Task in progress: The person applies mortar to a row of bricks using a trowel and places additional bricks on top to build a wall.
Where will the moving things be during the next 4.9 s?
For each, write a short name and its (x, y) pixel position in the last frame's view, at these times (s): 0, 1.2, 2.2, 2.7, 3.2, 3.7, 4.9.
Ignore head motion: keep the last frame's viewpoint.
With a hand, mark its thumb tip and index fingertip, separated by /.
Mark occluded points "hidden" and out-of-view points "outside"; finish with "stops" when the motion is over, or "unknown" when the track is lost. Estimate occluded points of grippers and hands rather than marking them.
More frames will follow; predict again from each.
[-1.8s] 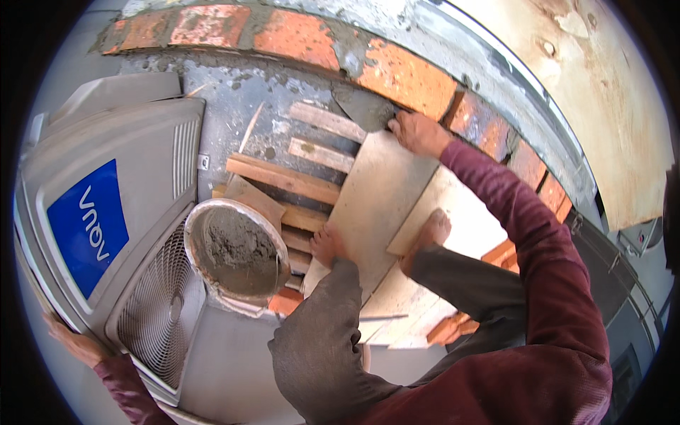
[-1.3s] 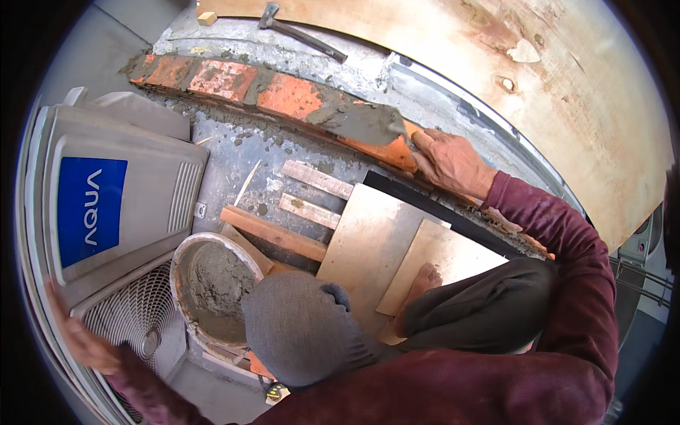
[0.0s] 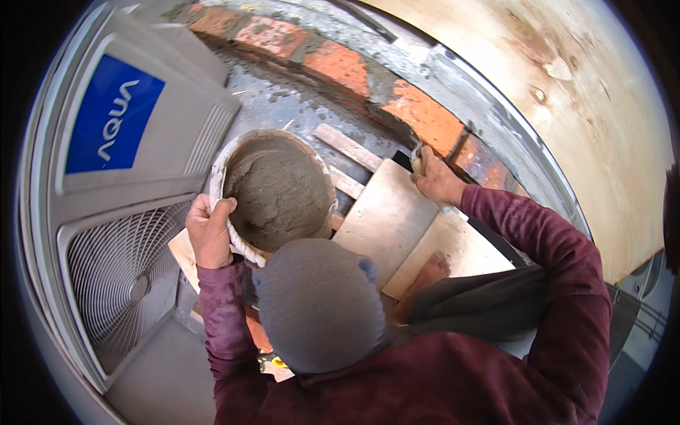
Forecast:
steel trowel with wooden handle: (399, 130) (336, 180) (499, 158) (484, 173) (474, 170) (454, 158) (463, 188)
mortar bucket with white rim: (274, 195) (320, 166) (241, 180) (317, 160) stops
left hand: (230, 197)/(223, 205) (277, 146)/(271, 157) (179, 181)/(187, 182) (383, 245)/(382, 174) (380, 295)/(393, 243) (376, 281)/(384, 246) (384, 292)/(389, 240)
right hand: (418, 175)/(426, 162) (378, 208)/(356, 194) (501, 204)/(502, 203) (494, 195)/(494, 200) (482, 196)/(482, 200) (463, 183)/(457, 197) (481, 233)/(487, 222)

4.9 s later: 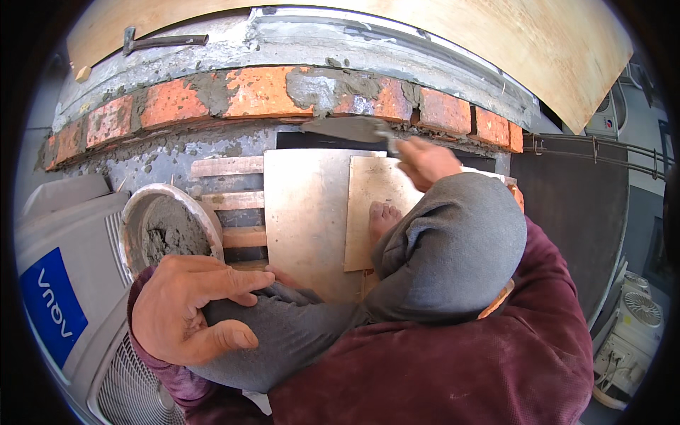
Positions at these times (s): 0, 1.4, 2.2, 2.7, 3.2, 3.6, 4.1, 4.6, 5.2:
steel trowel with wooden handle: (358, 130) (206, 221) (215, 187) (316, 59) (441, 98) (434, 125) (434, 124) (408, 129) (426, 128)
mortar bucket with white rim: (171, 236) (198, 217) (189, 225) (177, 250) (182, 210) stops
left hand: (256, 355)/(262, 275) (139, 240)/(142, 236) (127, 266)/(144, 260) (132, 291)/(142, 288) (98, 237)/(143, 159) (312, 293)/(324, 240) (310, 299)/(326, 248) (317, 291)/(324, 245) (328, 273)/(331, 232)
right hand: (404, 163)/(405, 148) (253, 221)/(244, 211) (261, 185)/(268, 183) (373, 80)/(365, 79) (478, 131)/(479, 118) (450, 150)/(442, 162) (452, 155)/(452, 160) (425, 158)/(418, 168) (449, 154)/(441, 167)

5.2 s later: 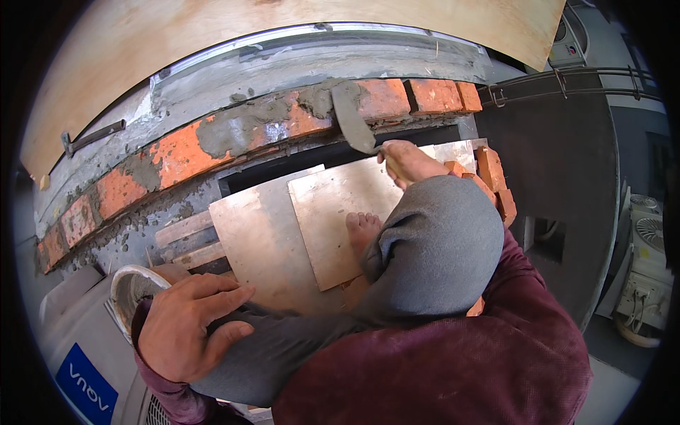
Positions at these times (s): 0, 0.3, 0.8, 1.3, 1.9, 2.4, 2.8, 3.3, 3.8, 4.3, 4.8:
steel trowel with wooden handle: (356, 125) (370, 126) (375, 106) (371, 79) (361, 110) (292, 128) (360, 118) (451, 96) (433, 112) (413, 109) (395, 129)
left hand: (250, 329)/(246, 291) (252, 322)/(248, 283) (250, 316)/(244, 277) (248, 321)/(243, 284) (249, 319)/(247, 280) (243, 333)/(240, 294) (247, 325)/(241, 283) (261, 325)/(240, 274) (250, 329)/(238, 279) (252, 347)/(235, 299) (250, 333)/(241, 289)
right hand: (390, 143)/(386, 161) (402, 149)/(410, 152) (400, 129)/(409, 130) (409, 102)/(407, 93) (385, 136)/(393, 135) (321, 147)/(328, 145) (404, 148)/(402, 152) (456, 134)/(463, 135) (431, 139)/(435, 143) (417, 150)/(421, 144) (427, 156)/(429, 144)

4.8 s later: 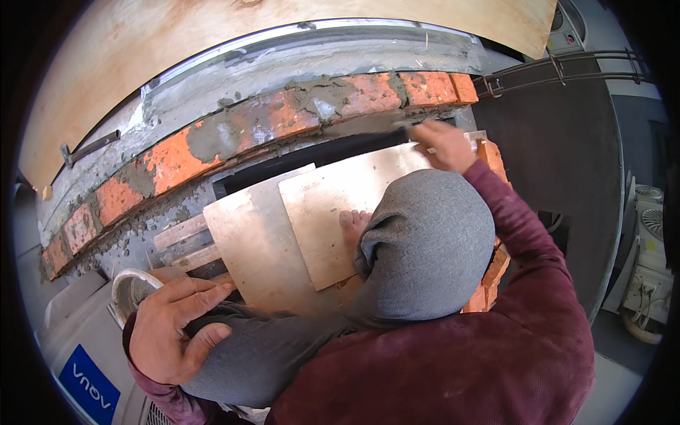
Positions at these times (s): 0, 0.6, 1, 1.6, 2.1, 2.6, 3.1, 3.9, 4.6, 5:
steel trowel with wooden handle: (380, 124) (422, 114) (431, 110) (386, 137) (271, 172) (209, 196) (435, 116) (437, 26) (442, 47) (466, 135)
mortar bucket with white rim: (143, 297) (143, 297) (143, 297) (154, 316) (155, 310) (179, 260) (157, 303) (149, 250) stops
pinkish-orange brick: (364, 96) (364, 96) (364, 96) (364, 96) (364, 96) (364, 96) (364, 96) (364, 96) (372, 100) (370, 112)
left hand: (232, 333)/(223, 291) (242, 311)/(226, 273) (177, 304)/(169, 261) (146, 368)/(137, 369) (145, 350)/(133, 348) (123, 293)/(126, 293) (129, 341)/(127, 338) (350, 123)/(345, 71) (352, 122)/(357, 82) (354, 131)/(360, 89)
right hand: (416, 150)/(417, 137) (444, 126)/(451, 121) (459, 125)/(459, 122) (420, 162)/(429, 154) (337, 191)/(324, 175) (282, 181)/(255, 170) (476, 145)/(477, 132) (418, 44)/(424, 36) (399, 76)/(406, 72) (437, 178)/(441, 173)

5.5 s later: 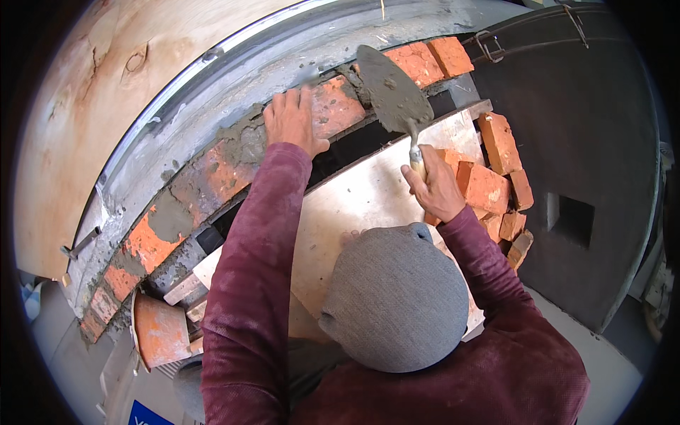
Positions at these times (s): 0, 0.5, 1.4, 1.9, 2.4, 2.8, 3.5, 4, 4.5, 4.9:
steel trowel with wooden handle: (398, 98) (350, 83) (460, 53) (420, 63) (433, 55) (381, 106) (345, 143) (341, 196) (360, 166) (409, 84)
left hand: (319, 140)/(305, 87) (320, 141)/(304, 93) (381, 104)/(362, 61) (378, 106)/(365, 61) (381, 106)/(367, 59) (314, 198)/(312, 163) (193, 306)/(179, 282) (280, 164)/(270, 109) (291, 157)/(296, 113) (290, 158)/(299, 115)
right hand: (403, 169)/(415, 164) (372, 151)/(378, 140) (450, 111)/(460, 103) (427, 114)/(437, 112) (436, 111)/(447, 106) (421, 155)/(423, 147) (401, 162)/(397, 146) (402, 180)/(384, 170) (421, 152)/(400, 138) (450, 139)/(449, 121)

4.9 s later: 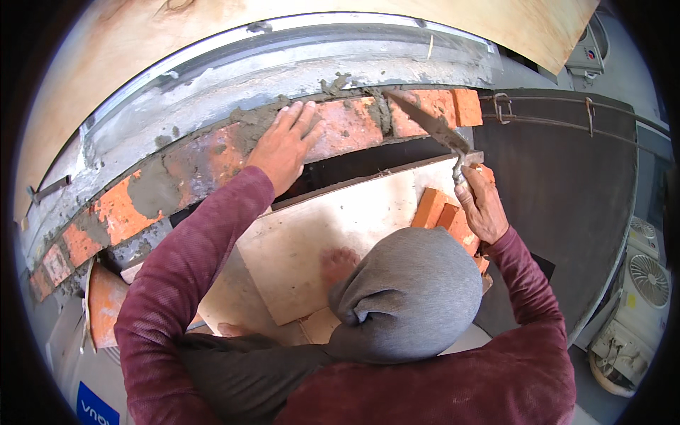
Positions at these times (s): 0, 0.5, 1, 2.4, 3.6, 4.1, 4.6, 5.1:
steel trowel with wooden handle: (436, 127) (377, 67) (265, 24) (100, 243) (148, 338) (145, 340) (205, 251) (374, 92)
mortar bucket with white rim: (106, 303) (106, 303) (106, 303) (124, 297) (137, 323) (137, 304) (135, 318) (132, 328)
left hand: (298, 160)/(322, 120) (99, 224)/(82, 184) (221, 183)/(206, 125) (106, 324)/(102, 327) (143, 368)/(113, 350) (146, 354)/(124, 338) (149, 369)/(144, 354) (150, 383)/(146, 382)
right hand: (457, 187)/(459, 170) (380, 166)/(388, 141) (232, 106)/(243, 89) (163, 257)/(153, 231) (184, 345)/(177, 327) (175, 349)/(182, 339) (302, 276)/(286, 251) (432, 125)/(432, 115)

